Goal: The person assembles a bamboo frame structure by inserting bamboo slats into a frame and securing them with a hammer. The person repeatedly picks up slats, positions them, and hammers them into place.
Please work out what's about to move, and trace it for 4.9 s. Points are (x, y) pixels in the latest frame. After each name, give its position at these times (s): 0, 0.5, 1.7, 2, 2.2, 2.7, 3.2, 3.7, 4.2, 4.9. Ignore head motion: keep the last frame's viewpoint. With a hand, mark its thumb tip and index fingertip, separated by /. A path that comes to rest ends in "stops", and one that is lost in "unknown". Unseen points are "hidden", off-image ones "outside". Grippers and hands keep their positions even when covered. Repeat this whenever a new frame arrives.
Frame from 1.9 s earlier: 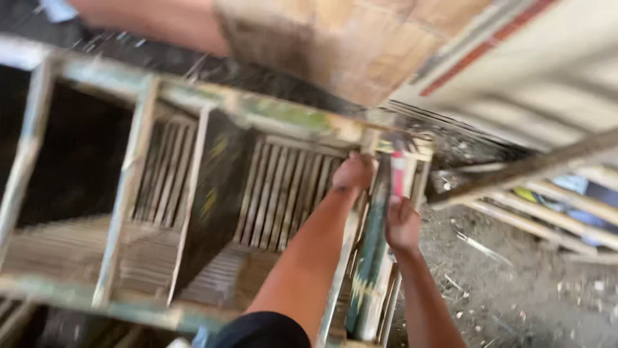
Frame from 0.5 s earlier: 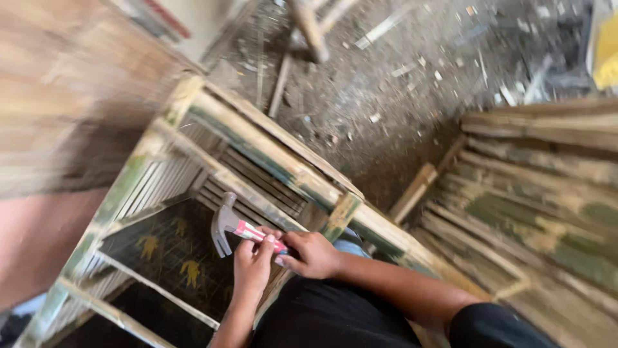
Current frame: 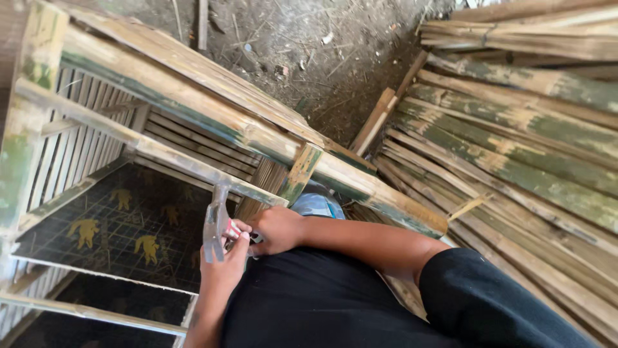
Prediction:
claw hammer with red handle: (232, 230) (201, 310) outside outside outside outside outside outside outside (223, 317)
left hand: (245, 234)/(245, 230) (206, 302)/(205, 296) outside outside outside outside outside/(347, 347) outside outside outside
right hand: (250, 255)/(250, 233) (229, 300)/(224, 284) outside outside outside outside outside outside outside (233, 329)/(243, 321)

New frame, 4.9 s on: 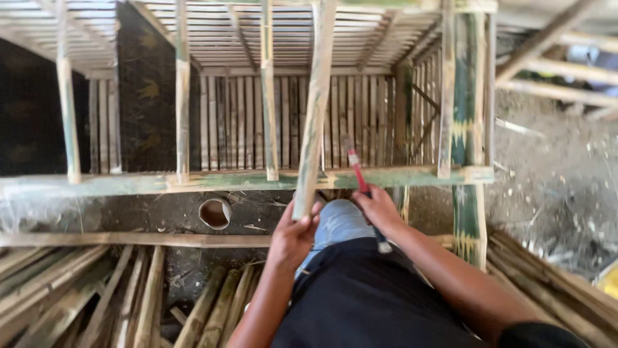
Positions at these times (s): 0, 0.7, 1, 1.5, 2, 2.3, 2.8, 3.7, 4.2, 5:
claw hammer with red handle: (361, 180) (432, 183) (430, 183) (444, 178) (434, 176) (422, 167) (290, 166) (294, 221) (295, 218) (353, 135)
long bamboo slat: (317, 102) (362, 101) (363, 102) (370, 91) (372, 91) (382, 72) stops
left hand: (308, 216)/(305, 195) (342, 191)/(337, 196) (357, 146)/(346, 147) (363, 154)/(363, 156) (364, 152)/(364, 155) (358, 154)/(348, 148) (257, 220)/(255, 218) (234, 208)/(236, 207) (225, 209)/(225, 210) (271, 154)/(267, 151)
right hand: (356, 194)/(358, 200) (429, 198)/(431, 203) (432, 198)/(435, 198) (444, 194)/(446, 195) (437, 192)/(439, 192) (425, 180)/(430, 180) (294, 183)/(299, 182) (296, 232)/(299, 230) (298, 228)/(302, 226) (355, 147)/(351, 139)

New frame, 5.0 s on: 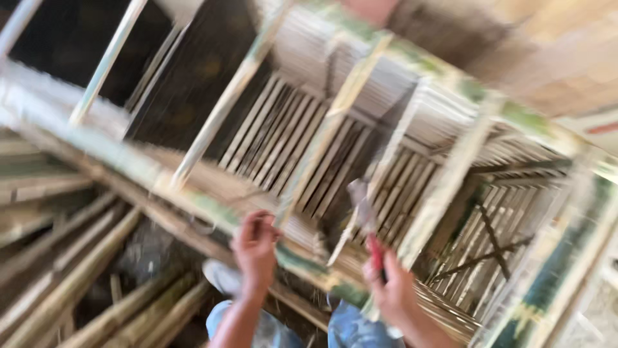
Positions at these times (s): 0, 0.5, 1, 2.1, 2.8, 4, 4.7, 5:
claw hammer with red handle: (374, 247) (493, 204) (510, 153) (511, 158) (505, 163) (508, 153) (547, 179) (551, 178)
long bamboo slat: (444, 189) (444, 189) (453, 177) (435, 202) (437, 199) (442, 189) (443, 191) (444, 197)
left hand: (267, 221)/(265, 213) (472, 108)/(473, 103) (481, 99)/(484, 94) (477, 130)/(455, 108) (476, 132)/(454, 110) stops
right hand: (369, 265)/(369, 250) (480, 236)/(475, 236) (505, 183)/(498, 186) (505, 184)/(508, 196) (496, 188)/(500, 199) (505, 172)/(505, 175) (525, 171)/(516, 173) (520, 177)/(514, 175)

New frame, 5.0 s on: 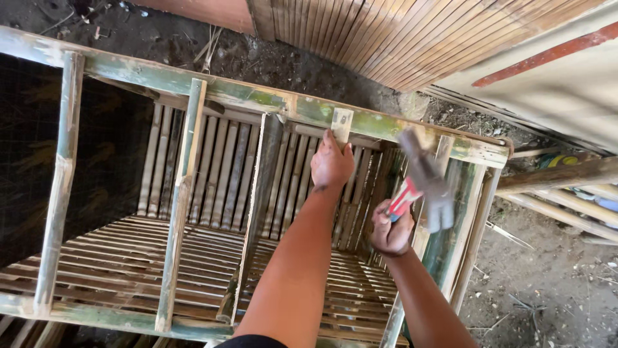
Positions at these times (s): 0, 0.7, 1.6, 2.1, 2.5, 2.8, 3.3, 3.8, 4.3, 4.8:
claw hammer with red handle: (408, 195) (303, 257) (89, 304) (18, 315) outside outside outside outside outside outside
long bamboo slat: (324, 227) (305, 255) hidden hidden hidden hidden hidden hidden hidden hidden
white cut plastic nail container: hidden (144, 265) (144, 265) (140, 266) outside outside outside outside outside outside
left hand: (349, 144)/(326, 129) (215, 289)/(208, 274) (167, 286)/(171, 286) (150, 285)/(151, 286) outside outside outside outside outside outside
right hand: (378, 202)/(380, 194) (289, 259)/(298, 270) (100, 308)/(78, 295) unknown

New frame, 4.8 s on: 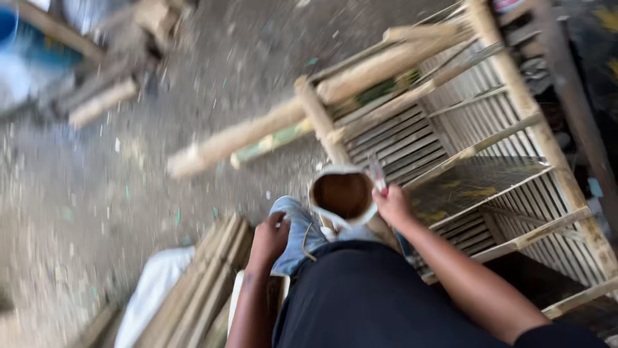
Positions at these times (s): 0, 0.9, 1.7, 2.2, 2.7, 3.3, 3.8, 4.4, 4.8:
claw hammer with red handle: (382, 189) (321, 265) (326, 278) (311, 287) (315, 289) (324, 269) (321, 218) (313, 234) (312, 267)
white cut plastic nail container: (343, 195) (313, 220) (314, 238) (306, 252) (310, 253) (314, 233) (308, 184) (311, 192) (306, 227)
short bamboo spacer piece: (422, 32) (422, 32) (422, 32) (422, 32) (422, 32) (422, 32) (435, 17) (408, 105) (361, 155)
left hand: (288, 219)/(283, 213) (326, 140)/(321, 129) (330, 138)/(324, 130) (369, 211)/(370, 188) (365, 201)/(359, 191) (360, 151)/(361, 144) (382, 50)/(392, 32) (375, 95)/(382, 109) (339, 157)/(356, 154)
right hand: (375, 186)/(382, 193) (317, 253)/(311, 264) (320, 267)/(315, 276) (308, 277)/(303, 284) (312, 278)/(308, 283) (320, 259)/(317, 265) (314, 213)/(314, 219) (314, 222)/(307, 233) (306, 256)/(300, 266)

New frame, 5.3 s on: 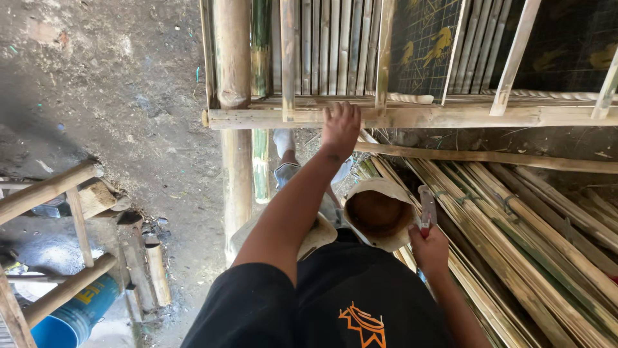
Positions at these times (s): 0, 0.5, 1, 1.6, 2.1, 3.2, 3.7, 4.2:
claw hammer with red handle: (425, 227) (425, 228) (424, 221) (430, 221) (435, 220) (435, 220) (437, 222) (419, 207)
white cut plastic nail container: (379, 213) (381, 213) (380, 207) (384, 209) (390, 206) (390, 208) (392, 209) (374, 199)
short bamboo spacer piece: (335, 114) (336, 115) (338, 110) (340, 112) (341, 111) (335, 111) (336, 112) (309, 106)
left hand: (349, 128)/(353, 103) (347, 122)/(349, 106) (351, 121)/(351, 107) (363, 121)/(367, 103) (369, 117)/(373, 110) (347, 117)/(350, 109) (346, 118)/(350, 110) (323, 108)/(334, 99)
right hand: (410, 226)/(416, 233) (413, 226)/(416, 233) (411, 221)/(414, 228) (416, 221)/(419, 227) (422, 218)/(424, 224) (421, 221)/(422, 224) (423, 222)/(425, 221) (406, 207)/(409, 209)

